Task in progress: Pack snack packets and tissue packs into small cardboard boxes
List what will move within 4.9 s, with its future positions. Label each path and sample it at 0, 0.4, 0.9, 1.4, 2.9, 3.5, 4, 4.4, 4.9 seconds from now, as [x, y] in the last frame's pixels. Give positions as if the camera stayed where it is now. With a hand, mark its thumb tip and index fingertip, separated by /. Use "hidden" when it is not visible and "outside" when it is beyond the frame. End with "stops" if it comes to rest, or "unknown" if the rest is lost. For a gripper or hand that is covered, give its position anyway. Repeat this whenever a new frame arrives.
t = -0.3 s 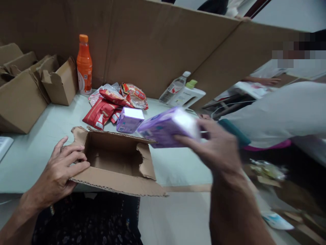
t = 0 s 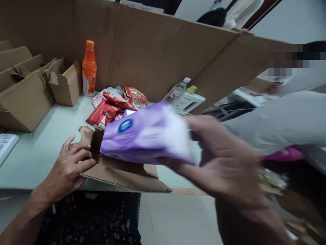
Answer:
small cardboard box with notched flaps: [120, 167] [115, 162] [117, 159] [119, 160] [117, 159] [127, 156] [130, 152] [132, 148] [129, 150]
purple tissue pack: [145, 136] [101, 150] [106, 150] stops
purple tissue pack: [130, 113] [130, 113] [130, 121] hidden [129, 153] [132, 153] stops
left hand: [82, 167]/[96, 165] [83, 168]/[93, 167] [79, 171]/[92, 166] [81, 168]/[93, 165] [83, 164]/[90, 165] [84, 161]/[92, 155] unknown
right hand: [155, 153]/[153, 128] [107, 161]/[108, 150] [135, 121]/[132, 107] unknown

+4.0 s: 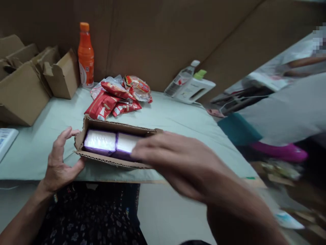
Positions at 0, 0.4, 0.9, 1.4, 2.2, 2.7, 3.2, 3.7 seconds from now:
small cardboard box with notched flaps: [120, 141] [121, 137] [120, 139] [112, 132] [114, 136] [161, 134] [206, 106] [202, 100]
right hand: [150, 169]/[131, 166] [140, 126]/[127, 116] [127, 123]/[118, 123] [147, 144]/[139, 144] [131, 170]/[121, 138] [178, 151]/[170, 131] [207, 108]/[221, 104] [144, 112]/[147, 103]

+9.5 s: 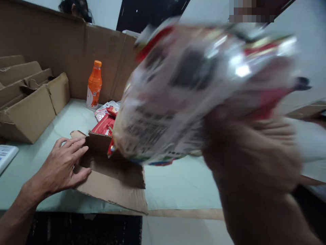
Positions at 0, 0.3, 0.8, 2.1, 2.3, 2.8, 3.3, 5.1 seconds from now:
small taped cardboard box: [112, 170] [114, 182] [116, 177] [124, 158] [127, 157] [130, 154] [129, 161] [221, 179]
clear and red-orange snack packet: [194, 95] [120, 159] [101, 164] [118, 162] [118, 162] [118, 162] [118, 162] hidden
left hand: [89, 166]/[90, 150] [90, 166]/[90, 144] [89, 168]/[93, 140] [84, 161]/[79, 133] [89, 163]/[89, 139] [93, 159]/[93, 144] [87, 173]/[88, 175] [112, 167]/[112, 157]
right hand: [198, 110]/[183, 108] [133, 150]/[136, 164] [117, 165]/[111, 166] [133, 147]/[125, 142] [133, 142]/[124, 138] [141, 153]/[131, 148] [139, 151]/[135, 146] [237, 195]/[238, 179]

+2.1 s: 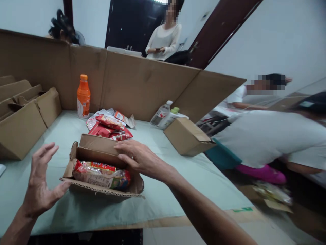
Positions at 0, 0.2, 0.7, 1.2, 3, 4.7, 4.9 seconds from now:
small taped cardboard box: [104, 169] [105, 168] [106, 165] [106, 172] [213, 180] [222, 175] [222, 175]
small brown cardboard box: [19, 129] [19, 129] [19, 129] [19, 129] hidden [89, 188] [100, 175]
left hand: [69, 174]/[62, 147] [76, 176]/[75, 151] [80, 171]/[80, 156] [73, 187]/[74, 189] [103, 178]/[103, 168] [45, 210]/[55, 220] [63, 189]/[78, 195]
right hand: [120, 155]/[112, 151] [119, 150]/[112, 147] [127, 161]/[118, 156] [126, 159]/[123, 153] [232, 196]/[232, 179] [127, 171]/[123, 169] [127, 147]/[122, 140]

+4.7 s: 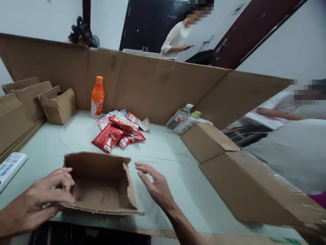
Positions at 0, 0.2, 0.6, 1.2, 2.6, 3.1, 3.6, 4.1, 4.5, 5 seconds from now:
small brown cardboard box: [99, 184] [112, 171] [111, 168] [108, 179] [113, 180] [116, 194] [114, 185] [107, 178] [106, 183] [105, 179]
red snack packet with yellow picture: [123, 123] [123, 123] [124, 121] [111, 174] [110, 190] [110, 190] [110, 190] [110, 190] [110, 190] hidden
large red snack packet: [107, 137] [107, 137] [107, 137] [107, 137] [130, 111] [141, 160] [104, 168] [97, 173] [106, 178] [106, 178]
left hand: [62, 195]/[70, 206] [78, 180]/[91, 187] [69, 180]/[87, 182] [77, 181]/[85, 185] [86, 195]/[92, 201] [99, 204]/[105, 193] [85, 198]/[92, 206] [87, 194]/[97, 201] [72, 188]/[83, 173] [77, 174]/[79, 155]
right hand: [139, 172]/[134, 170] [139, 148]/[134, 141] [132, 126]/[129, 123] [132, 173]/[126, 180] [131, 117]/[126, 117] [138, 164]/[132, 161] [120, 168]/[119, 166] [105, 175]/[107, 176] [137, 167]/[129, 166] [131, 186]/[123, 152]

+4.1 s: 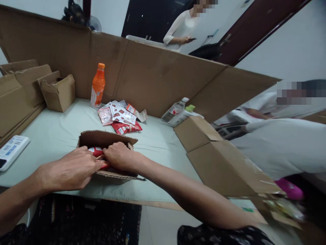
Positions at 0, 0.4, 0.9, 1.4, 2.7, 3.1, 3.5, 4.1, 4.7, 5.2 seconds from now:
small brown cardboard box: [108, 157] [108, 160] [105, 158] [101, 154] [185, 128] stops
large red snack packet: [98, 154] [108, 154] [108, 154] hidden hidden hidden hidden hidden hidden hidden
small open cardboard box: [58, 92] [58, 92] [58, 92] [58, 92] [58, 92] [63, 92] [69, 108] [93, 140] stops
small red snack packet: [126, 127] [126, 127] [126, 127] [126, 127] [126, 127] [126, 127] [126, 127] [126, 126] [135, 139] [130, 159]
left hand: [91, 169]/[99, 174] [78, 162]/[88, 150] [81, 152]/[83, 135] [86, 151]/[93, 146] [92, 144]/[92, 131] [65, 88]/[58, 86] [61, 112]/[53, 115] [68, 148]/[76, 147] [69, 150]/[77, 149] [67, 151]/[75, 154]
right hand: [105, 156]/[106, 157] [136, 145]/[128, 146] [129, 161]/[123, 134] [124, 170]/[115, 146] [127, 150]/[127, 145] [127, 150]/[126, 144] [126, 148]/[124, 143] [133, 131]/[128, 127] [138, 137]/[136, 141] [135, 163]/[130, 155]

